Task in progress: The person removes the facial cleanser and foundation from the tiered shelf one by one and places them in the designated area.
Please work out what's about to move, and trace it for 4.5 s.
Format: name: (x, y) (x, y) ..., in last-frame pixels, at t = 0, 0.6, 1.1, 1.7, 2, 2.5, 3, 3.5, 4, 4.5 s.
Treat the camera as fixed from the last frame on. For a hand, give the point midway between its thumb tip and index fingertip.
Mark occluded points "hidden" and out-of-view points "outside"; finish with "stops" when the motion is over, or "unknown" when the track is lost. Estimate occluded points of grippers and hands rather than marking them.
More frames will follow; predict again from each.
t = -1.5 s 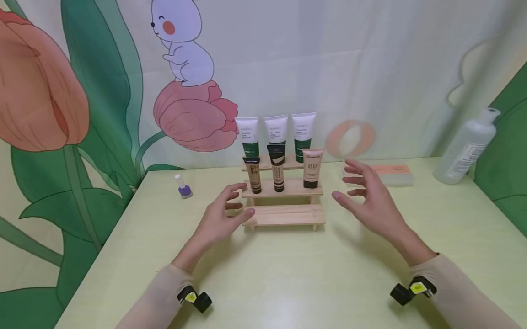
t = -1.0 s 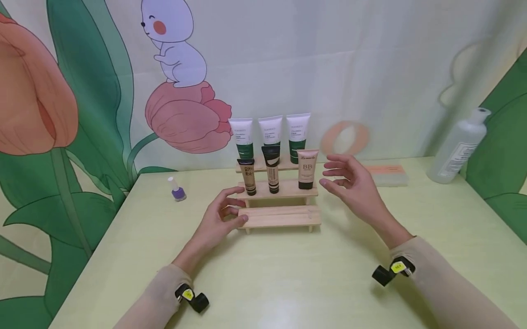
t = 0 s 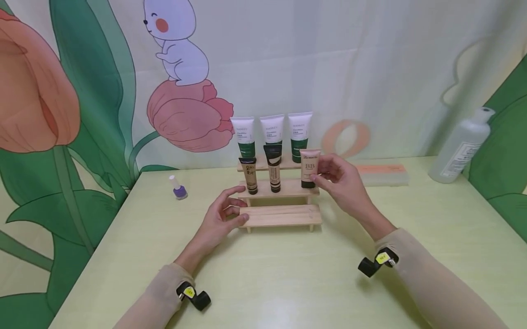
pink-beige BB cream tube: (310, 168) (332, 164) (359, 164) (406, 171) (427, 178) (436, 199) (430, 208) (432, 209) (436, 211) (436, 211)
left hand: (248, 198) (249, 208) stops
right hand: (309, 170) (330, 166) (355, 167) (397, 173) (416, 179) (423, 194) (422, 199) (425, 199) (435, 190) (400, 175)

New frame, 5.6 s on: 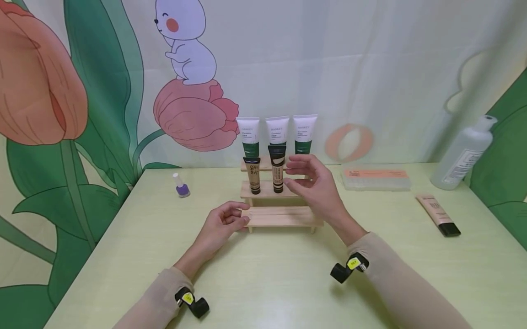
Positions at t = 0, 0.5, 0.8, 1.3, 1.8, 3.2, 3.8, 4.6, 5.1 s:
long black and beige foundation tube: (278, 170) (277, 169) (281, 168) (322, 158) (373, 154) (406, 209) (402, 216) (406, 219) (406, 219)
right hand: (285, 170) (277, 171) (281, 171) (317, 161) (363, 157) (396, 204) (390, 207) (397, 193) (354, 179)

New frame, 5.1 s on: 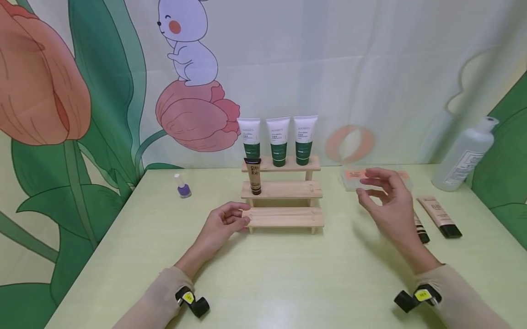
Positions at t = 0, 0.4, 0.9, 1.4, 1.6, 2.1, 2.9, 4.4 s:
small tan foundation tube: (254, 176) (254, 176) (254, 176) (254, 176) (255, 176) (257, 175) (316, 160) (364, 204)
right hand: (355, 180) (314, 174) (278, 170) (260, 170) (256, 171) (257, 172) (312, 159) (356, 194)

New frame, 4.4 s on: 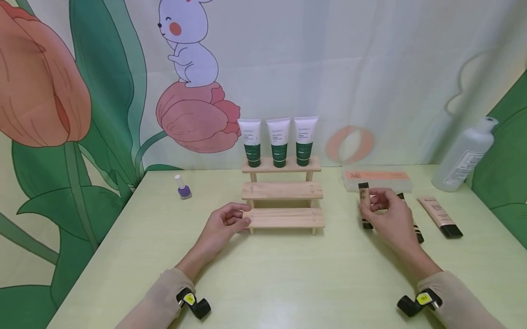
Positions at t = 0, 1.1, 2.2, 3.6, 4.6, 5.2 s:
small tan foundation tube: (365, 205) (376, 213) stops
white and green facial cleanser tube: hidden hidden (305, 141) (342, 136) (454, 156) (501, 195)
right hand: (356, 195) (365, 181) (308, 143) (335, 137) (439, 156) (484, 187)

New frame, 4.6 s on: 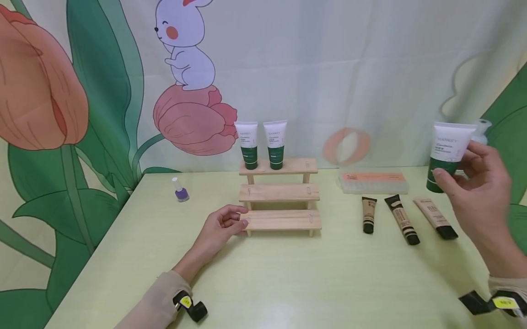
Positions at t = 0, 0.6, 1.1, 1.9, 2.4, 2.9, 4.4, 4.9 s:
white and green facial cleanser tube: (447, 157) (494, 196) (498, 244) (476, 267) (475, 270) (484, 272) (477, 274) (477, 274)
right hand: (433, 157) (478, 188) (478, 227) (455, 253) (456, 253) (472, 246) (334, 150) (300, 145)

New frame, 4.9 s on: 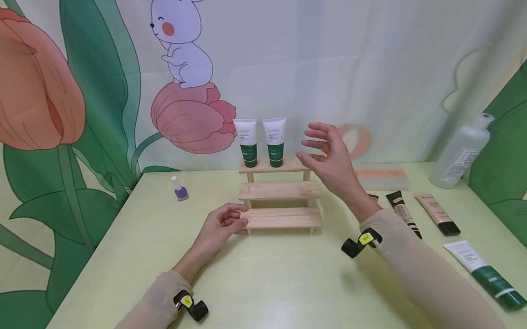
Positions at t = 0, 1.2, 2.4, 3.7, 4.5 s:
white and green facial cleanser tube: (275, 143) (278, 143) (346, 137) (457, 222) (439, 266)
right hand: (300, 142) (279, 142) (342, 138) (445, 213) (424, 246)

